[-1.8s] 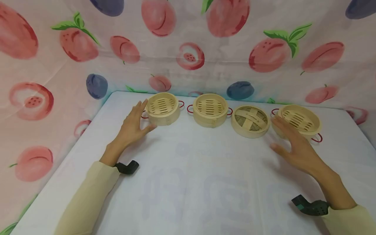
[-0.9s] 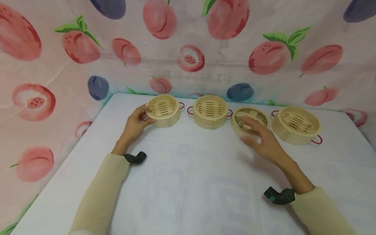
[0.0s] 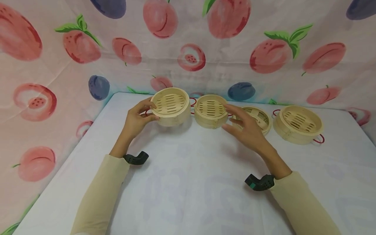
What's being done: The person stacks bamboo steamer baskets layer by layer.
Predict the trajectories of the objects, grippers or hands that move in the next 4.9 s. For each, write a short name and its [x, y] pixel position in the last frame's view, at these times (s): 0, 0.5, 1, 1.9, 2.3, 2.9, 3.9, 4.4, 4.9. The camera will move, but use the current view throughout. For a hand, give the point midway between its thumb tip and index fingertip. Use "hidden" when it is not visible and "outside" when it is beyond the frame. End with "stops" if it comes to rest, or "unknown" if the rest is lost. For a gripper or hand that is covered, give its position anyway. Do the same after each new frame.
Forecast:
bamboo steamer basket with red handles: [171, 106] [183, 111] [195, 119] [215, 138] [223, 146] [226, 153] stops
left hand: [159, 112] [168, 116] [179, 124] [199, 143] [207, 151] [212, 158] stops
right hand: [224, 116] [215, 114] [216, 120] [235, 140] [243, 148] [246, 158] [246, 157] [247, 154] [248, 152]

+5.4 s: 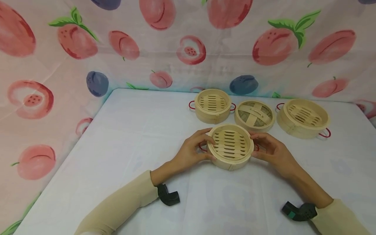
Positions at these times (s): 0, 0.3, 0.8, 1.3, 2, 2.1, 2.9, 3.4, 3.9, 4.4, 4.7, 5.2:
bamboo steamer basket with red handles: [230, 146] [230, 146] [230, 147] [230, 147] [230, 147] [231, 147] [231, 147] [231, 147] [231, 148] [231, 150] [231, 153] [231, 161]
bamboo steamer basket with red handles: [213, 106] [213, 106] [213, 106] [214, 105] [211, 107] [210, 107] [207, 102] [211, 106] [218, 116] [221, 121] [224, 125] [228, 129]
left hand: [216, 152] [210, 142] [199, 110] [200, 105] [200, 111] [200, 112] [198, 108] [200, 113] [205, 125] [209, 131] [210, 132] [214, 137]
right hand: [252, 146] [251, 146] [251, 146] [252, 147] [251, 146] [252, 146] [251, 146] [251, 146] [251, 146] [252, 146] [252, 145] [256, 137]

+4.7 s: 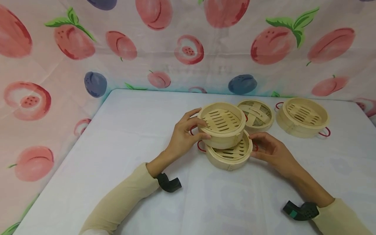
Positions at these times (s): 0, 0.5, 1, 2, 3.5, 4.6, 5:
bamboo steamer basket with red handles: [229, 153] [228, 163] stops
bamboo steamer basket with red handles: [221, 125] [226, 129] [230, 133] [231, 136] stops
left hand: [209, 133] [212, 137] [215, 141] [215, 144] stops
right hand: [251, 145] [254, 137] [255, 135] [254, 138] [253, 142] [256, 141] [295, 122]

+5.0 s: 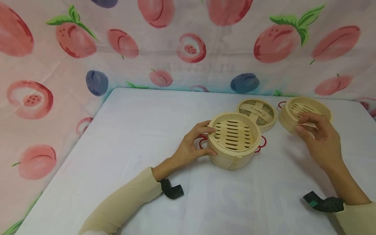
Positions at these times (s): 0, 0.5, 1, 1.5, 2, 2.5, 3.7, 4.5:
bamboo steamer basket with red handles: [304, 114] [304, 114] [305, 117] [306, 118] [308, 114] [302, 109] [267, 108] [254, 115]
right hand: [298, 121] [329, 120] [323, 125] [319, 127] [323, 124] [316, 119] [288, 119] [274, 126]

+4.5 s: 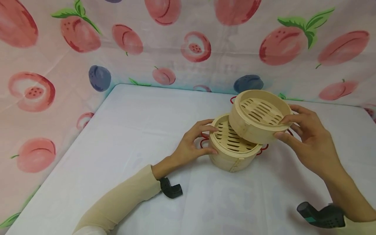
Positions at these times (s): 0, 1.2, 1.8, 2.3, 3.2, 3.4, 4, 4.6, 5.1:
bamboo steamer basket with red handles: [234, 143] [232, 156] stops
bamboo steamer basket with red handles: [260, 116] [246, 124] [242, 127] stops
left hand: [216, 142] [215, 134] [215, 134] [215, 133] [215, 129] stops
right hand: [278, 129] [264, 139] [259, 143] [256, 145] [263, 146] [263, 146] [266, 140] [271, 136] [271, 134]

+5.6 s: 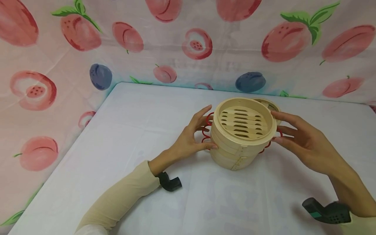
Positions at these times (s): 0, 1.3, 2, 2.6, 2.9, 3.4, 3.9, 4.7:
woven bamboo steamer lid: [270, 106] [270, 106] [270, 106] [270, 106] [270, 106] [270, 106] [276, 110] [277, 112]
left hand: [214, 127] [216, 129] [215, 131] [219, 133] stops
right hand: [276, 129] [275, 128] [275, 125] [284, 118] [286, 118] [276, 126] [276, 129] [281, 128]

